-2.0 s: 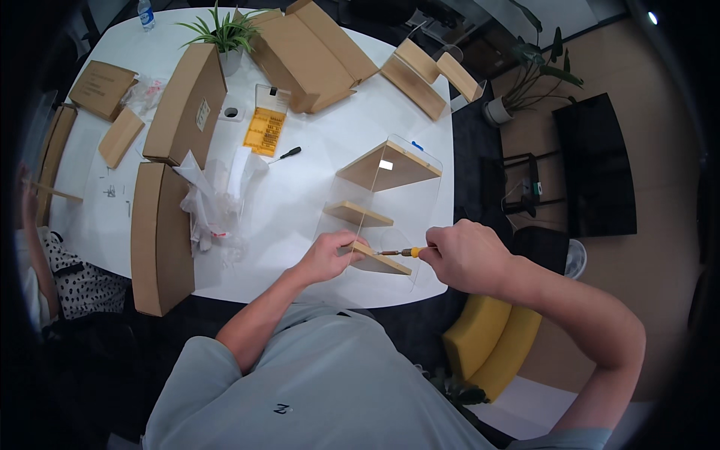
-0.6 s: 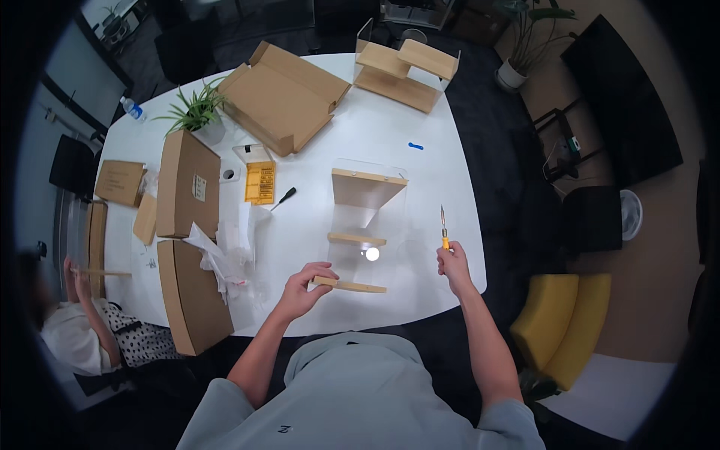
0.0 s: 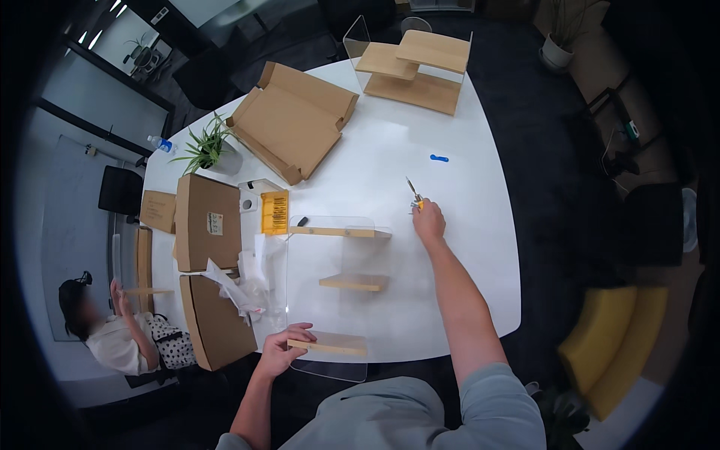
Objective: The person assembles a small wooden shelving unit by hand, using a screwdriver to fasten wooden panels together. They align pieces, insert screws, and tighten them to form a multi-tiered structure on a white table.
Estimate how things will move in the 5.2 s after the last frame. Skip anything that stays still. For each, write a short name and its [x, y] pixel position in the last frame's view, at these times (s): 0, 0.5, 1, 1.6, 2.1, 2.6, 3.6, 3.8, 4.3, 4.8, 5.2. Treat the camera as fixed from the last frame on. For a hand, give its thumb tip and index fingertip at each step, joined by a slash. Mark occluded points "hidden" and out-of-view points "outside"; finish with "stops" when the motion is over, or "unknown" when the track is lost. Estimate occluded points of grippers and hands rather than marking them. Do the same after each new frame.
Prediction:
yellow-handled screwdriver: [419, 200] [442, 257] [409, 339] [412, 321] [405, 350] [367, 346] [354, 349] [352, 351] [354, 356] [353, 351] [368, 350]
left hand: [306, 352]/[309, 343] [314, 345]/[317, 335] [321, 334]/[325, 327] [328, 333]/[328, 324] [321, 334]/[325, 325] [325, 336]/[328, 326] stops
right hand: [416, 209]/[422, 207] [427, 264]/[429, 266] [394, 337]/[390, 338] [397, 321]/[398, 322] [380, 351]/[383, 346] [361, 346]/[362, 344] [360, 352]/[359, 352] [356, 354]/[360, 353] [358, 357]/[353, 352] [359, 351]/[360, 353] [375, 366]/[374, 354]

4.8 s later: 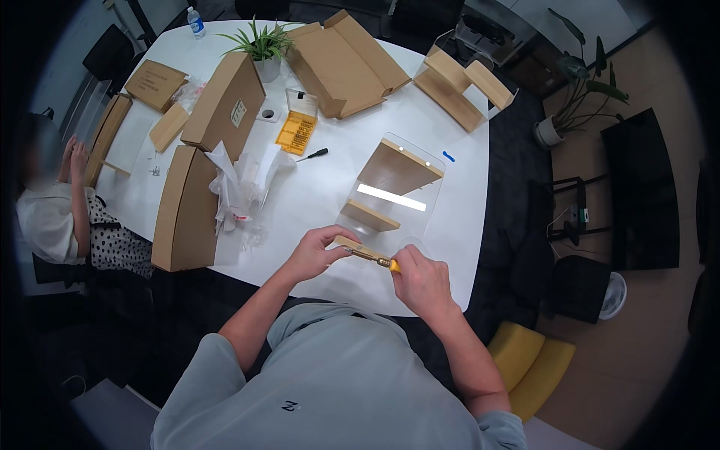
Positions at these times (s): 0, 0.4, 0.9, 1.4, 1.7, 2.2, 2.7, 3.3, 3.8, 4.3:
yellow-handled screwdriver: [390, 264] [435, 251] [435, 267] [432, 265] [432, 263] [425, 261] [422, 262] [428, 262] [437, 260] [440, 260]
right hand: [394, 265]/[401, 265] [435, 267]/[441, 254] [454, 273]/[463, 276] [459, 271]/[459, 270] [458, 269]/[456, 265] [446, 268]/[445, 260] [439, 266]/[447, 264] [443, 268]/[450, 262] [448, 265]/[456, 261] [451, 269]/[466, 264]

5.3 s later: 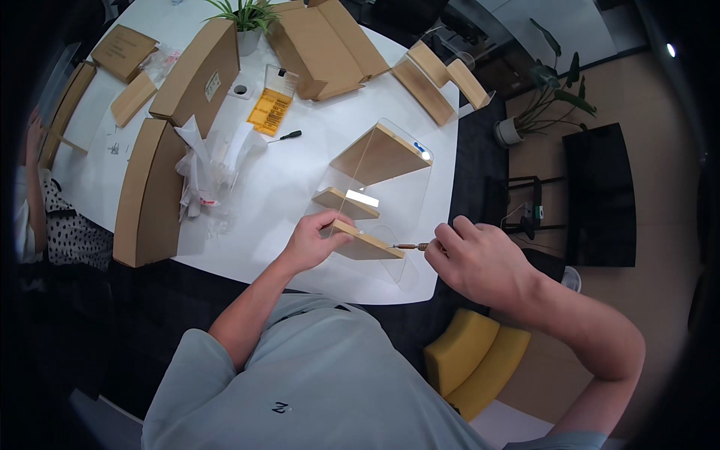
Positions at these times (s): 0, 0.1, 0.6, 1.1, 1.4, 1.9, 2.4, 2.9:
right hand: [447, 254]/[449, 245] [450, 248]/[452, 239] [453, 250]/[460, 245] [456, 253]/[468, 254] [451, 257]/[458, 253] [452, 253]/[461, 247] [452, 254]/[465, 256] [453, 259]/[454, 252]

